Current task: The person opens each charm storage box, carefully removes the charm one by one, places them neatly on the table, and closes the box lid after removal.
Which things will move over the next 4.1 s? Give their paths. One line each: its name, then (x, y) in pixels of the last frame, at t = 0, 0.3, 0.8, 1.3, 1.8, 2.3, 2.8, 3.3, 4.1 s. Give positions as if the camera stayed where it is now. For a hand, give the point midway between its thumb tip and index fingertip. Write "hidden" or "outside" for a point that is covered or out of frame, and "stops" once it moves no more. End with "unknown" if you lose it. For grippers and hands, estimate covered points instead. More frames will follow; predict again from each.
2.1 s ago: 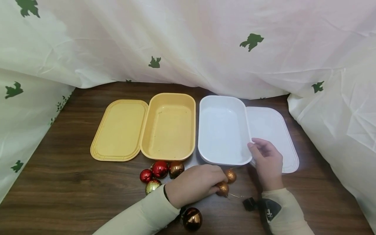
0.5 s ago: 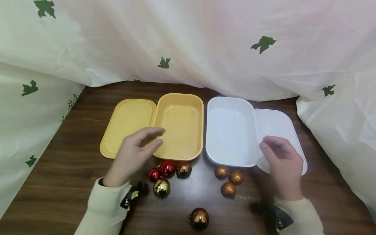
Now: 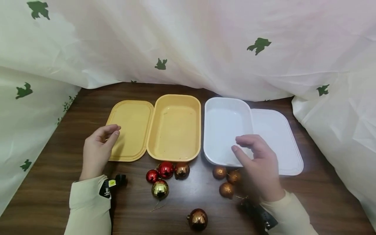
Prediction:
yellow plastic lid: (129, 130) (129, 130) (129, 130) (129, 130) (125, 132) (125, 130) (123, 127) (125, 123) (131, 115)
left hand: (118, 128) (104, 131) (96, 144) (96, 145) (99, 145) (101, 142) (102, 139) (110, 134) (121, 132)
right hand: (238, 145) (223, 148) (203, 156) (178, 161) (145, 170) (133, 168) (110, 166) (101, 165) (115, 139)

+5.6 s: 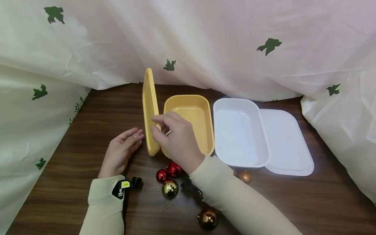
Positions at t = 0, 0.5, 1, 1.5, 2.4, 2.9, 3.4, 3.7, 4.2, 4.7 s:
yellow plastic lid: (151, 113) (154, 110) (167, 110) (180, 117) (189, 127) (189, 127) (186, 126) stops
left hand: (139, 131) (144, 133) (149, 132) (157, 134) (167, 140) (166, 139) (162, 137) (161, 136) (160, 136) (160, 133)
right hand: (153, 124) (164, 121) (184, 122) (204, 129) (210, 140) (217, 137) (214, 137) (212, 137) (211, 138) (216, 139)

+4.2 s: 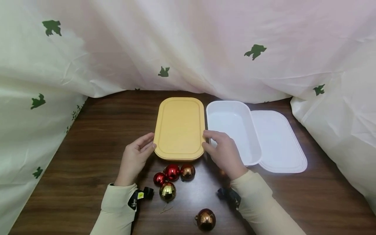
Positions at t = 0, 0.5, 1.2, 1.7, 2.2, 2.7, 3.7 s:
left hand: (156, 139) (156, 136) (173, 137) (197, 143) (230, 152) (272, 167) (293, 184)
right hand: (205, 139) (211, 140) (236, 142) (258, 143) (289, 149) (309, 157) (315, 162)

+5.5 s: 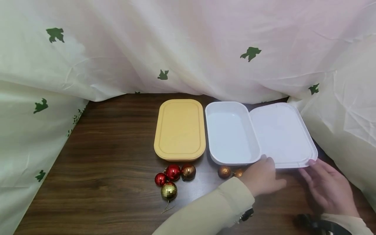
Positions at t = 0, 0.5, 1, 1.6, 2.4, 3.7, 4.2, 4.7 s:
white plastic lid: (282, 135) (290, 131) (288, 126) (285, 125) (287, 124) (260, 125) (244, 125) (238, 128)
left hand: (284, 180) (298, 163) (313, 146) (297, 145) (284, 141) (239, 137) (224, 136) (217, 141)
right hand: (315, 159) (324, 155) (311, 158) (294, 160) (316, 148) (292, 141) (277, 137) (269, 137)

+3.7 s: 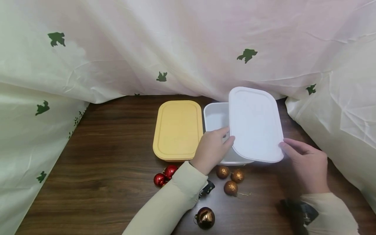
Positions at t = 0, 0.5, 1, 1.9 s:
white plastic lid: (256, 125) (241, 126) (235, 128) (231, 131)
left hand: (236, 137) (222, 136) (215, 141) (212, 142)
right hand: (289, 141) (274, 137) (267, 137) (262, 142)

